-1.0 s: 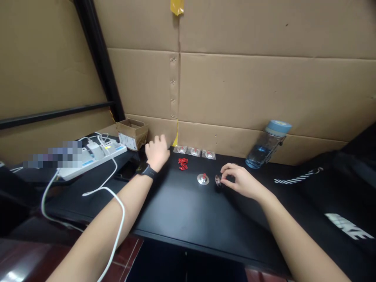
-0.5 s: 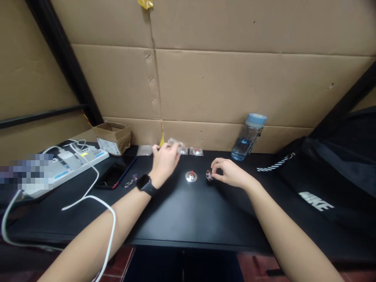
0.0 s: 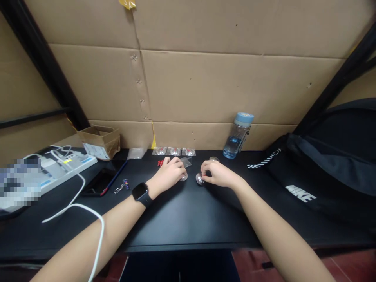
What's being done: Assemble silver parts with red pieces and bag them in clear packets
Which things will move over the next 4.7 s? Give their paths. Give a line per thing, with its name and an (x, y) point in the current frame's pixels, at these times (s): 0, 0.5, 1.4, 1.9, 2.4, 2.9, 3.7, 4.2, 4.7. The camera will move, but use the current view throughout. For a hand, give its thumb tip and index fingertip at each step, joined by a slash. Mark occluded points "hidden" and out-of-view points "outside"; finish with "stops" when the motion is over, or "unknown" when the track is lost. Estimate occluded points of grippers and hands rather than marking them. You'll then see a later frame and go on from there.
silver disc with red piece: (184, 177) (189, 167) (191, 166) (203, 164) (206, 170) (202, 173) (194, 171) (192, 172) (192, 169)
silver disc with red piece: (200, 179) (192, 167) (193, 166) (207, 163) (209, 170) (203, 172) (196, 171) (194, 171) (193, 168)
clear plastic packet: (186, 162) (185, 161) (183, 163) (191, 169) (192, 170) (192, 171) (191, 171) (190, 173) (193, 174)
left hand: (185, 175)/(185, 176) (186, 164)/(185, 165) (181, 166)/(182, 156) (189, 184)/(196, 175) (193, 188)/(200, 181) (193, 190)/(199, 183) (189, 192)/(197, 184) (188, 195)/(197, 188) (184, 190)/(191, 188)
right hand: (204, 177)/(204, 179) (195, 166)/(195, 167) (193, 171)/(192, 159) (205, 168)/(203, 161) (206, 178)/(204, 172) (201, 180)/(203, 174) (195, 175)/(200, 173) (195, 172)/(200, 170) (194, 175)/(198, 170)

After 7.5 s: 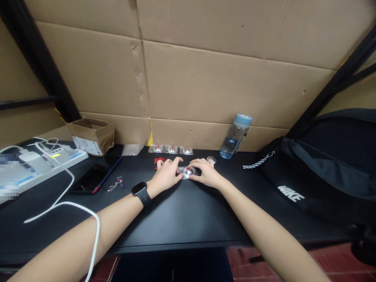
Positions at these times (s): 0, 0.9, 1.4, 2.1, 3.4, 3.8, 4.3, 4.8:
silver disc with red piece: (188, 172) (199, 152) stops
silver disc with red piece: (189, 172) (200, 152) (201, 151) hidden hidden hidden hidden hidden
clear plastic packet: (187, 172) (199, 152) stops
silver disc: (211, 160) (211, 160) (211, 160) (210, 161) (211, 161) (211, 160) (206, 159) (188, 163)
small red piece: hidden hidden hidden hidden hidden hidden (172, 164) (184, 163)
left hand: (183, 174)/(184, 163) (183, 166)/(185, 163) (177, 164)/(179, 163) (135, 155)/(136, 144) (163, 170)/(163, 170) (168, 164)/(167, 166) (174, 167)/(174, 166) (182, 164)/(182, 164)
right hand: (190, 177)/(188, 169) (201, 157)/(199, 150) (203, 153)/(200, 150) (210, 163)/(207, 158) (212, 162)/(209, 159) (214, 163)/(211, 159) (205, 164)/(203, 156) (190, 171)/(188, 157)

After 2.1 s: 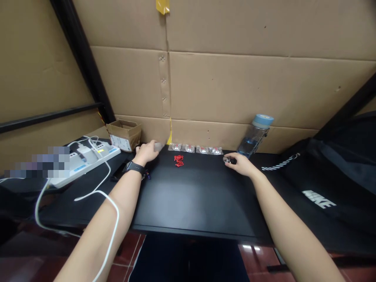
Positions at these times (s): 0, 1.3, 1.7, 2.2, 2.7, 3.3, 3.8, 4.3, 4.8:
silver disc: (227, 161) (228, 161) (228, 160) (223, 159) (207, 161) (206, 162) stops
small red piece: hidden hidden hidden (190, 162) (202, 162) (204, 163) stops
left hand: (157, 152)/(158, 143) (182, 167)/(182, 167) (187, 162)/(186, 164) (193, 164)/(193, 164) (201, 162)/(200, 163) (204, 161)/(203, 162) (204, 162)/(203, 162) (202, 162)/(203, 162) (203, 165)/(203, 165)
right hand: (227, 163)/(224, 158) (228, 163)/(226, 159) (231, 163)/(228, 159) (222, 164)/(220, 156) (209, 169)/(206, 156) (207, 169)/(206, 156) (207, 169)/(206, 156) (207, 165)/(207, 165) (206, 165)/(203, 167)

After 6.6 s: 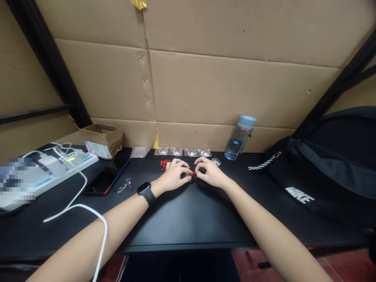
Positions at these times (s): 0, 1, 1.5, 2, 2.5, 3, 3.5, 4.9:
silver disc: (216, 162) (216, 162) (216, 162) (216, 162) (211, 159) (198, 166) stops
small red piece: hidden hidden hidden (177, 167) (183, 162) (191, 164) stops
left hand: (192, 178)/(194, 176) (160, 164)/(162, 161) (166, 169)/(165, 172) (176, 167)/(176, 167) (185, 162)/(185, 162) (190, 164)/(189, 164) (191, 165)/(193, 165) (193, 166)/(193, 166)
right hand: (197, 173)/(196, 175) (210, 165)/(205, 164) (218, 163)/(216, 156) (217, 165)/(214, 160) (206, 163)/(205, 152) (198, 172)/(196, 155) (197, 174)/(195, 157) (197, 168)/(195, 166)

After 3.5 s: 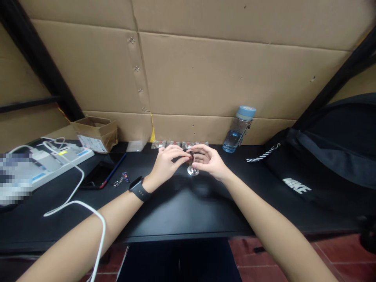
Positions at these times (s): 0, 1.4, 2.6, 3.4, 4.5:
silver disc: (193, 171) (193, 171) (193, 171) (193, 171) (183, 169)
silver disc: (192, 157) (190, 158) (195, 161) (198, 158) (203, 169)
small red piece: (194, 168) (194, 168) (194, 168) (194, 168) (182, 166)
small red piece: (190, 157) (188, 159) (193, 161) (199, 158) (205, 167)
left hand: (188, 158)/(189, 158) (189, 159)/(189, 159) (192, 163)/(194, 160) (188, 157)/(194, 152) (182, 165)/(182, 167)
right hand: (193, 167)/(192, 149) (193, 161)/(192, 159) (196, 162)/(196, 164) (203, 156)/(203, 158) (206, 166)/(207, 168)

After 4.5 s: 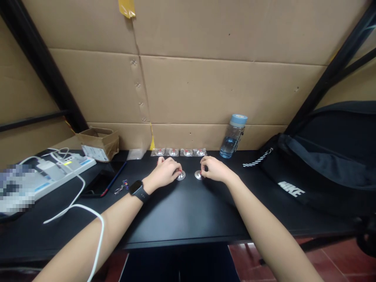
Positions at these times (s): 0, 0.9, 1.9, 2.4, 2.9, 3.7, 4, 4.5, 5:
silver disc: (181, 175) (182, 170) (185, 166) (185, 166) (191, 162) stops
silver disc: (199, 175) (196, 171) (187, 166) (187, 166) (192, 161) stops
small red piece: (180, 172) (179, 170) (183, 167) (184, 166) (187, 163) stops
left hand: (180, 171)/(181, 173) (179, 168)/(180, 171) (184, 166)/(184, 167) (185, 167)/(185, 168) (145, 150)/(138, 145) (143, 147)/(138, 144) (139, 152)/(145, 145) (136, 150)/(135, 148) (140, 157)/(139, 150)
right hand: (203, 172)/(204, 174) (199, 169)/(199, 171) (188, 167)/(186, 159) (186, 169)/(185, 158) (192, 164)/(191, 154) stops

